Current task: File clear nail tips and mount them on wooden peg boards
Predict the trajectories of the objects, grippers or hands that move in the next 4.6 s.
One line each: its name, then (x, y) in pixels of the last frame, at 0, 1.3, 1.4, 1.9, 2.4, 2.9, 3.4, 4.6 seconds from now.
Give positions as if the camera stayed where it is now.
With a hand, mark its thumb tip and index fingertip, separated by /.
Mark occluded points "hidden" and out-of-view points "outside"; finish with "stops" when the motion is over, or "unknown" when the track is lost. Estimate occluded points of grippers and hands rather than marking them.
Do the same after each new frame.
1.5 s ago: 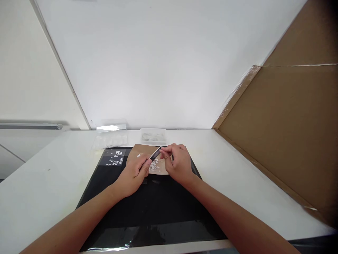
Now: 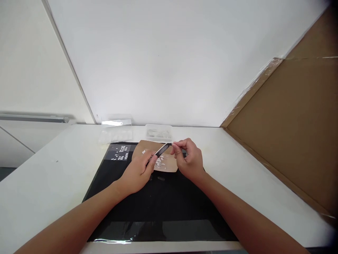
clear nail tip: (172, 145) (164, 151) (161, 154) (166, 147) (169, 146) (163, 151) (158, 158) (169, 145)
left hand: (157, 156)/(156, 165) (158, 160)/(161, 160) (158, 161)/(162, 159) (158, 161)/(161, 160) (157, 160)/(160, 162) (158, 160)/(161, 160) (158, 158)/(160, 164) (157, 153)/(161, 152)
right hand: (174, 145)/(174, 147) (166, 151)/(166, 154) (164, 155)/(164, 157) (167, 150)/(169, 152) (170, 146)/(172, 149) (166, 152)/(166, 154) (161, 157)/(162, 159) (170, 146)/(172, 148)

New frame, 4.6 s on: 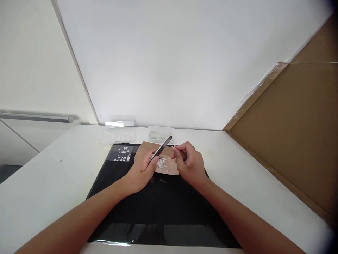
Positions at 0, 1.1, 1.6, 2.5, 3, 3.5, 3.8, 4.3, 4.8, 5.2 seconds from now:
clear nail tip: (172, 147) (166, 155) (166, 155) (169, 151) (173, 147) (162, 158) (164, 156) (169, 150) (165, 154) (164, 155)
left hand: (161, 156)/(164, 154) (162, 158)/(168, 154) (161, 158)/(168, 155) (160, 158)/(168, 152) stops
right hand: (174, 149)/(175, 151) (169, 156)/(168, 158) (168, 156)/(168, 158) (170, 152)/(170, 153) (174, 148)/(175, 148) (165, 159)/(165, 160) (166, 158)/(166, 159) (171, 152)/(171, 153) (167, 156)/(167, 159) (166, 156)/(167, 160)

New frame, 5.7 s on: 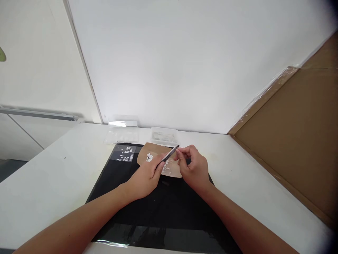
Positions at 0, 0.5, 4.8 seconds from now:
clear nail tip: (176, 149) (167, 158) (171, 156)
right hand: (177, 151)/(178, 152) (170, 159)/(170, 163) (175, 156)/(174, 158)

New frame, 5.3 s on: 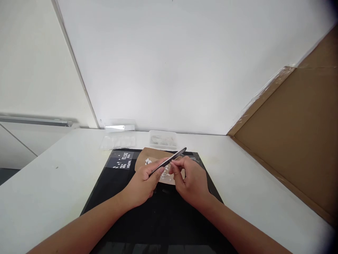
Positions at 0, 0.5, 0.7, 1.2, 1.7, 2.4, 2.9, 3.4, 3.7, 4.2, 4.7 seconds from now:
clear nail tip: (171, 162) (173, 159) (179, 154) (181, 151) (176, 157) (183, 151) (178, 154) (172, 158) (176, 155) (179, 153) (182, 150)
right hand: (174, 163)/(174, 166) (175, 161)/(176, 164) (178, 157)/(179, 159) (182, 154)/(183, 155) (177, 159)/(178, 161) (182, 153)/(184, 155) (179, 156)/(180, 159) (175, 160)/(175, 163) (177, 158)/(178, 160) (178, 156)/(179, 159) (181, 153)/(183, 155)

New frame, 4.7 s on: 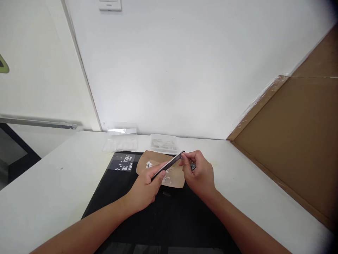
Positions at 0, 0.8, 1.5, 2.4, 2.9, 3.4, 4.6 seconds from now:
clear nail tip: (182, 154) (182, 155) (179, 157) (171, 164) (176, 159) (178, 157) (181, 156)
right hand: (182, 156)/(183, 158) (181, 157)/(183, 159) (179, 160)/(180, 161) (173, 166)/(173, 169) (176, 162)/(177, 164) (178, 160)/(179, 162) (180, 158)/(181, 161)

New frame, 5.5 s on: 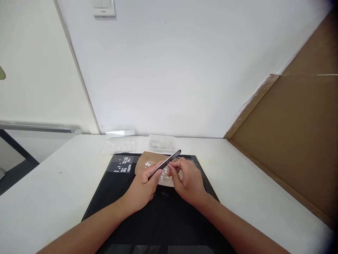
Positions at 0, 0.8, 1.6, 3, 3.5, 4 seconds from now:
clear nail tip: (168, 163) (169, 162) (173, 158) (176, 156) (168, 163) (168, 163)
right hand: (170, 166)/(171, 169) (171, 166)/(171, 168) (174, 161)/(174, 164) (177, 158)/(177, 160) (171, 166)/(170, 168) (170, 166)/(170, 169)

